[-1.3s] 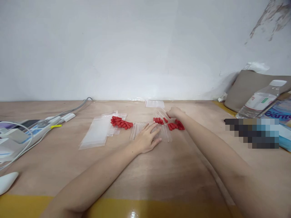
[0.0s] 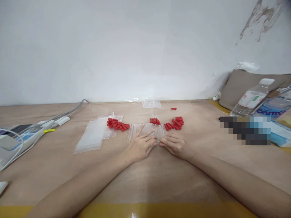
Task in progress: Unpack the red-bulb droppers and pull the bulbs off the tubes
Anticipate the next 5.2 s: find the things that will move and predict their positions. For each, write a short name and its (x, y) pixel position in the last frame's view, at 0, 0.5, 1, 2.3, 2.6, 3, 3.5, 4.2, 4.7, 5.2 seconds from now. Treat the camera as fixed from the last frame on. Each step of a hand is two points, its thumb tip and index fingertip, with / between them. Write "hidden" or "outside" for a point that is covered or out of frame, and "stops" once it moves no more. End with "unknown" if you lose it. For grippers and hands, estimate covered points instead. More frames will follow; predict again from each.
red dropper bulb: (161, 143) (170, 128) (177, 117) hidden hidden hidden hidden hidden hidden hidden
clear dropper tube: (156, 143) (150, 135) (158, 129) hidden hidden hidden hidden hidden hidden hidden
red dropper bulb: (174, 109) (174, 109) (174, 109) (174, 105) (171, 115) (164, 139) (161, 144) hidden hidden (184, 111)
clear dropper tube: (166, 108) (166, 108) (166, 108) (165, 103) (163, 112) (158, 139) (157, 143) (157, 147) (153, 141) (157, 128)
left hand: (155, 143)/(156, 144) (146, 138)/(148, 135) (154, 131)/(158, 132) (158, 135)/(157, 126) (160, 138)/(161, 130) (160, 138)/(159, 138) (157, 143)/(155, 145) (156, 146)/(156, 148) (149, 141)/(151, 142) (154, 129)/(160, 127)
right hand: (163, 144)/(159, 142) (176, 130)/(173, 127) (177, 118)/(179, 118) (172, 108)/(171, 108) (169, 133)/(167, 132) (162, 141)/(161, 136) (162, 143)/(161, 142) (165, 146)/(160, 146) (175, 140)/(169, 136) (180, 113)/(182, 114)

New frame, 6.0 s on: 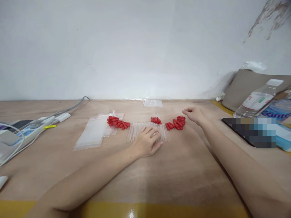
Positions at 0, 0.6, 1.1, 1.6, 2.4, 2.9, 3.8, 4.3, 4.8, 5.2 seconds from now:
red dropper bulb: (160, 122) (159, 121) (159, 122) (157, 142) hidden hidden (178, 119) hidden hidden hidden
clear dropper tube: hidden (157, 115) (155, 126) (152, 141) (145, 143) (130, 130) (133, 132) hidden hidden hidden
clear dropper tube: hidden hidden hidden hidden hidden hidden hidden hidden (159, 116) (156, 125)
left hand: (162, 142)/(161, 136) (158, 141)/(160, 132) (150, 133)/(151, 121) (149, 141)/(151, 140) (142, 144)/(143, 145) (127, 128)/(131, 124) (133, 130)/(133, 128) (133, 130)/(133, 128) (134, 130)/(134, 129) (135, 131)/(134, 120)
right hand: (182, 111)/(182, 114) (157, 119)/(160, 120) (160, 118)/(162, 121) (157, 143)/(154, 139) (165, 145)/(160, 145) (175, 128)/(174, 127) (176, 122)/(180, 122) (165, 116)/(167, 117) (159, 118)/(161, 117) (162, 119)/(162, 121)

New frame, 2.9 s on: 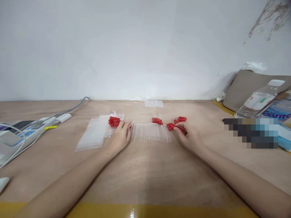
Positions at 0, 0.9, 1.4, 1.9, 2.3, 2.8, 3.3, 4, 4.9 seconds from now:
red dropper bulb: hidden (161, 122) (161, 122) (162, 121) (161, 122) (157, 144) (156, 146) hidden (182, 116)
clear dropper tube: hidden hidden hidden (160, 116) (157, 125) (152, 143) (151, 145) (131, 131) (132, 131)
left hand: (129, 129)/(133, 124) (134, 130)/(134, 129) (134, 130)/(135, 129) (135, 131)/(135, 129) (137, 132)/(136, 121) (150, 144)/(152, 141) (150, 145)/(149, 147) (129, 127)/(132, 126) (134, 129)/(135, 127)
right hand: (176, 129)/(176, 128) (177, 123)/(181, 123) (166, 116)/(168, 117) (160, 118)/(162, 117) (164, 120)/(163, 121) (156, 145)/(154, 139) (158, 146)/(154, 145) (174, 131)/(170, 126) (180, 116)/(180, 117)

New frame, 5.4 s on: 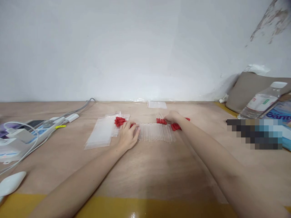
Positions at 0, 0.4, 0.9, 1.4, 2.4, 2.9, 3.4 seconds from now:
red dropper bulb: (163, 122) (163, 128) (163, 138) (160, 142) (187, 113) (186, 116) (184, 120)
clear dropper tube: hidden hidden (157, 137) (156, 142) (153, 126) (165, 131) hidden
left hand: (139, 129)/(139, 127) (139, 129)/(139, 127) (153, 139)/(156, 132) (155, 142)/(156, 141) (151, 130)/(157, 125) (169, 136)/(168, 136) (149, 139)/(150, 136)

